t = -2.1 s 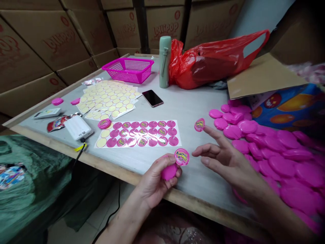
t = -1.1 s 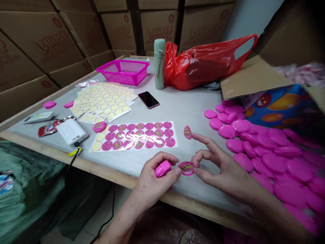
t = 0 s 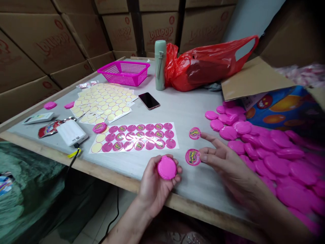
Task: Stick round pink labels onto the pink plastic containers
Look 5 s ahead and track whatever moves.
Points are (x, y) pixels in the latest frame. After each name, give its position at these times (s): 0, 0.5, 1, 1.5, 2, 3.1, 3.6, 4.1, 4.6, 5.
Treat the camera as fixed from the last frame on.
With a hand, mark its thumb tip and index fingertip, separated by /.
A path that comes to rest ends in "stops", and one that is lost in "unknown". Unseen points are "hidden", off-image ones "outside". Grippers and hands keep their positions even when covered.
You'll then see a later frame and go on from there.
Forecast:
round pink plastic container: (167, 168) (176, 163) (180, 163) (183, 163) (182, 166) (182, 162) (182, 162) (181, 161) (179, 160) (178, 160)
round pink label: (193, 157) (188, 165) (184, 168) (187, 170) (199, 184) (186, 166) (185, 164) (183, 163) stops
round pink label: (195, 134) (188, 139) (186, 139) (188, 136) (189, 134) (187, 136) (187, 136) (189, 134) (188, 135) (186, 136)
left hand: (163, 154)/(173, 157) (169, 152)/(182, 150) (173, 153)/(184, 151) (177, 158)/(185, 151) (192, 176)/(181, 151) (173, 152)/(183, 152) (173, 154)/(182, 153) (173, 153)/(181, 151) (183, 158)/(181, 153) (169, 153)/(179, 150)
right hand: (198, 153)/(198, 134) (191, 158)/(190, 139) (188, 162)/(188, 141) (189, 164)/(190, 138) (199, 172)/(194, 136) (188, 159)/(190, 138) (187, 158)/(191, 137) (186, 158)/(191, 137) (186, 159)/(190, 138) (186, 158)/(189, 139)

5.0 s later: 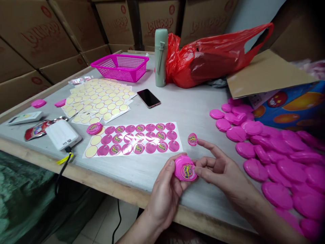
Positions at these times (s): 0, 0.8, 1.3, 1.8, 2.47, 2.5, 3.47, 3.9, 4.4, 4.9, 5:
round pink plastic container: (185, 168) (186, 168) (185, 168) (184, 169) (188, 173) (190, 175) (194, 179) (193, 179) (72, 134) (83, 127) (79, 127)
round pink label: (188, 171) (188, 171) (188, 170) (187, 171) (192, 179) (193, 179) (195, 186) (194, 186) hidden hidden hidden
round pink label: (192, 140) (192, 140) (192, 139) (193, 139) (192, 135) (192, 135) (186, 134) (204, 125) hidden hidden hidden
left hand: (174, 159)/(185, 156) (176, 162)/(186, 154) (182, 164)/(187, 155) (185, 166)/(186, 155) (190, 167)/(194, 156) (189, 167)/(195, 156) (187, 169)/(198, 161) (187, 168)/(202, 167) (79, 129)/(83, 124) (87, 117)/(80, 111) (91, 117)/(85, 110)
right hand: (194, 166)/(195, 142) (193, 164)/(194, 142) (191, 165)/(195, 142) (192, 167)/(195, 142) (189, 165)/(194, 138) (189, 164)/(194, 138) (187, 197)/(189, 135) (193, 161)/(198, 130) unknown

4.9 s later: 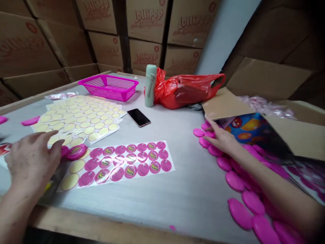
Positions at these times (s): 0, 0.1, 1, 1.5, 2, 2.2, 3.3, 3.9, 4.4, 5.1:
round pink plastic container: (62, 152) (54, 150) stops
round pink plastic container: (199, 133) (199, 133) (187, 200) (183, 194) (186, 197) (188, 196) (186, 196) (188, 199) (193, 202) (123, 180)
round pink label: hidden hidden (195, 152) (194, 201) (191, 202) (190, 199) (187, 198) (188, 202) (195, 202) (125, 181)
left hand: (70, 140)/(61, 133) (77, 140)/(70, 132) (185, 200)/(189, 184) (177, 190)/(187, 182) (180, 191)/(189, 184) (182, 192)/(190, 184) (182, 191)/(190, 182) (182, 194)/(194, 185) (189, 198)/(197, 189) (108, 179)/(123, 170)
right hand: (202, 134)/(205, 116) (197, 133)/(200, 117) (202, 195)/(202, 161) (197, 195)/(201, 202) (194, 197)/(199, 207) (194, 195)/(198, 205) (190, 191)/(192, 196) (190, 193)/(189, 183) (188, 195)/(183, 171) (191, 170)/(184, 163)

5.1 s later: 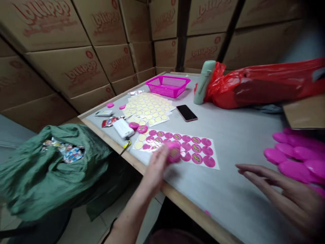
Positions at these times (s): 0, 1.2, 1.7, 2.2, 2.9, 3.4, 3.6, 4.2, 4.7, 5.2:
round pink plastic container: (173, 152) (150, 130) stops
round pink label: (174, 153) (151, 128) stops
sheet of round pink labels: (178, 147) (252, 186) (247, 194) (241, 189) (229, 185) (226, 186) (224, 187) (220, 176) (225, 166) (225, 179)
round pink label: hidden (236, 141) (240, 158) (231, 159) (234, 166) (208, 145) (205, 145) (225, 140) (215, 142) (209, 148)
left hand: (167, 145)/(174, 146) (210, 151)/(213, 147) (216, 171)/(217, 155) (198, 155)/(205, 155) (192, 148)/(200, 146) (206, 152)/(202, 141) (202, 149)/(195, 140) (198, 148)/(193, 140) (202, 152)/(202, 144) (203, 153)/(200, 146)
right hand: (242, 171)/(233, 163) (290, 199)/(282, 187) (236, 159)/(233, 147) (233, 155)/(228, 152) (245, 169)/(241, 166) (218, 161)/(212, 145) (217, 162)/(208, 153) (219, 173)/(228, 154) (212, 166)/(215, 155) (212, 170)/(209, 162)

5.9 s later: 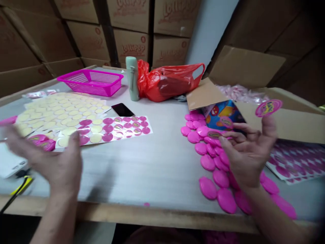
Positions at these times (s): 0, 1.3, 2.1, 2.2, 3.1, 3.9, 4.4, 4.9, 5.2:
round pink plastic container: (186, 131) (170, 191) (159, 177) (156, 174) (155, 173) (160, 175) stops
round pink label: (268, 108) (184, 128) (183, 122) (176, 124) (165, 131) (163, 132) stops
round pink label: (226, 124) (165, 142) (172, 136) (167, 141) (155, 146) (156, 147) (157, 146) stops
round pink label: (214, 135) (158, 159) (172, 153) (170, 161) (157, 177) stops
right hand: (218, 138)/(258, 114) (165, 159)/(184, 134) (176, 151)/(187, 124) (174, 156)/(181, 125) (162, 173)/(168, 133) (163, 173)/(167, 134) (163, 172)/(167, 134) (162, 172)/(166, 135) (163, 170)/(165, 136)

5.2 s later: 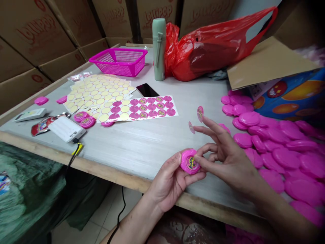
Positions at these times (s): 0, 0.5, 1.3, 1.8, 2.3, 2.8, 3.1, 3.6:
round pink plastic container: (190, 161) (189, 160) (194, 164) (200, 171) (174, 154) (129, 141) stops
round pink plastic container: (223, 129) (223, 129) (223, 129) (223, 129) (215, 136) (205, 143) (180, 156) (183, 155)
round pink label: (200, 114) (202, 114) (214, 110) (207, 109) (219, 106) (222, 108) (225, 109) (200, 121)
round pink label: (191, 127) (198, 119) (199, 123) (198, 117) hidden hidden hidden (194, 161)
round pink label: (191, 163) (190, 162) (196, 166) (202, 174) (174, 153) (129, 140) stops
left hand: (182, 154)/(194, 151) (181, 154)/(193, 151) (183, 156)/(194, 150) (187, 157)/(194, 153) (166, 146)/(169, 142) (157, 143)/(159, 133) (174, 152)/(187, 147) (174, 148)/(185, 147)
right hand: (196, 157)/(203, 118) (196, 157)/(203, 123) (196, 146)/(210, 113) (189, 153)/(209, 114) (201, 139)/(218, 109) (202, 152)/(234, 112) (194, 169)/(224, 121) (201, 155)/(203, 122)

